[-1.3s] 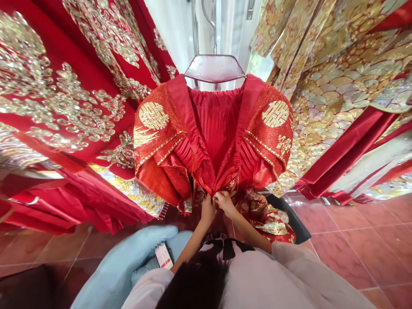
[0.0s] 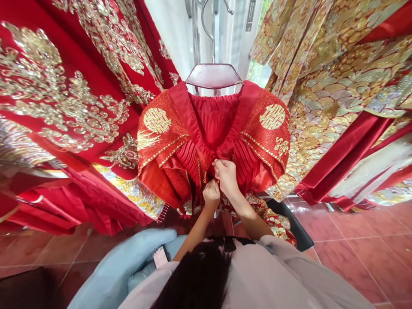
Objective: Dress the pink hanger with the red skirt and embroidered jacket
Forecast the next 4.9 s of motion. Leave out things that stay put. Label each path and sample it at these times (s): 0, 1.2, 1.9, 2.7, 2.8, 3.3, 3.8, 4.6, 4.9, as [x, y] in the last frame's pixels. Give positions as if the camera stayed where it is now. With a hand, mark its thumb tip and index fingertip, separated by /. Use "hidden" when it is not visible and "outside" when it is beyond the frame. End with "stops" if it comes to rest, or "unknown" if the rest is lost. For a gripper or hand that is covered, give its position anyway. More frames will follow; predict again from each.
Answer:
left hand: [215, 183]/[218, 186] [216, 190]/[219, 196] [213, 192]/[214, 194] [206, 183]/[212, 186] [209, 184]/[215, 188] [205, 180]/[209, 181] [214, 175]/[206, 170] [179, 184]/[176, 175] [216, 177]/[218, 185]
right hand: [215, 162]/[213, 167] [211, 160]/[211, 151] [219, 182]/[225, 194] [214, 173]/[217, 185] [216, 177]/[215, 188] [214, 182]/[214, 187] [211, 185]/[213, 189] [212, 184]/[214, 189] [215, 183]/[217, 187]

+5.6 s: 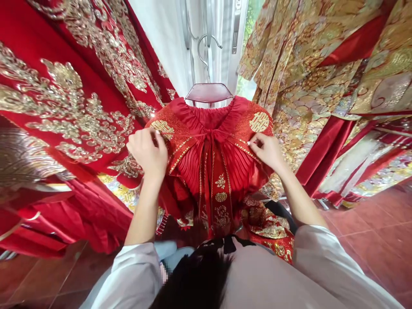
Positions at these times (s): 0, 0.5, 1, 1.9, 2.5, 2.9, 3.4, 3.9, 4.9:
red pleated skirt with gold emblems: [211, 163] [211, 165] [209, 165] [210, 164] [211, 163] [211, 163] [213, 161] [212, 161] [211, 154]
left hand: [158, 133]/[158, 134] [205, 142]/[205, 144] [205, 142]/[207, 139] [183, 123]/[183, 125] [209, 130]/[209, 132] [195, 133]/[194, 134] [200, 125]/[196, 132] [197, 127]/[192, 131] [177, 112]/[168, 116]
right hand: [251, 144]/[252, 147] [223, 133]/[220, 136] [223, 132]/[219, 134] [231, 146]/[229, 146] [215, 126]/[206, 125] [226, 125]/[226, 128] [225, 116]/[223, 118] [235, 118]/[236, 122] [247, 105]/[247, 108]

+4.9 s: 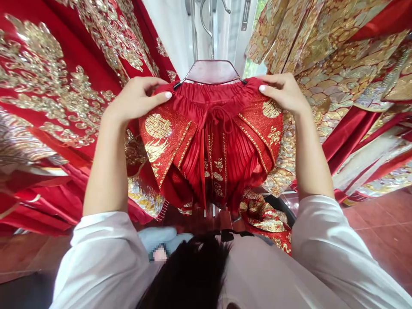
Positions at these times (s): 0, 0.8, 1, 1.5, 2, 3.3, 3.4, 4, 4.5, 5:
red and gold embroidered jacket: [266, 220] [266, 220] [266, 220] [264, 214] [261, 211] [182, 225] [176, 216] [177, 198] [150, 165] [162, 162]
left hand: [175, 96]/[166, 100] [170, 86]/[153, 104] unknown
right hand: [255, 90]/[254, 95] [264, 88]/[277, 102] [281, 102]/[275, 113] [262, 203]/[261, 205] [236, 216]/[236, 212] [201, 206]/[186, 206] [203, 181]/[192, 182] [188, 164]/[184, 164] [146, 88]/[164, 96] [164, 90]/[188, 101]

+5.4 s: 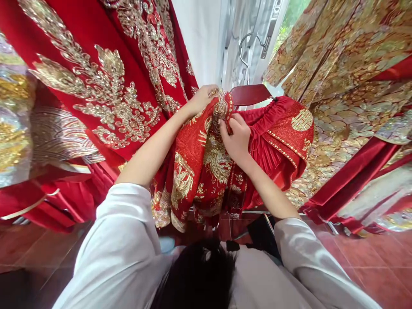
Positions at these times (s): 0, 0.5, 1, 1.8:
red pleated skirt with gold emblems: [264, 154] [264, 154] [256, 168] [259, 164]
red and gold embroidered jacket: [198, 161] [203, 165] [201, 170] [205, 170]
left hand: [220, 92]/[214, 100] [225, 104]/[211, 111] [226, 107]/[221, 107] [225, 109]/[223, 111]
right hand: [222, 119]/[224, 132] [213, 125]/[217, 136] [267, 92]/[264, 108] [237, 112]/[238, 117]

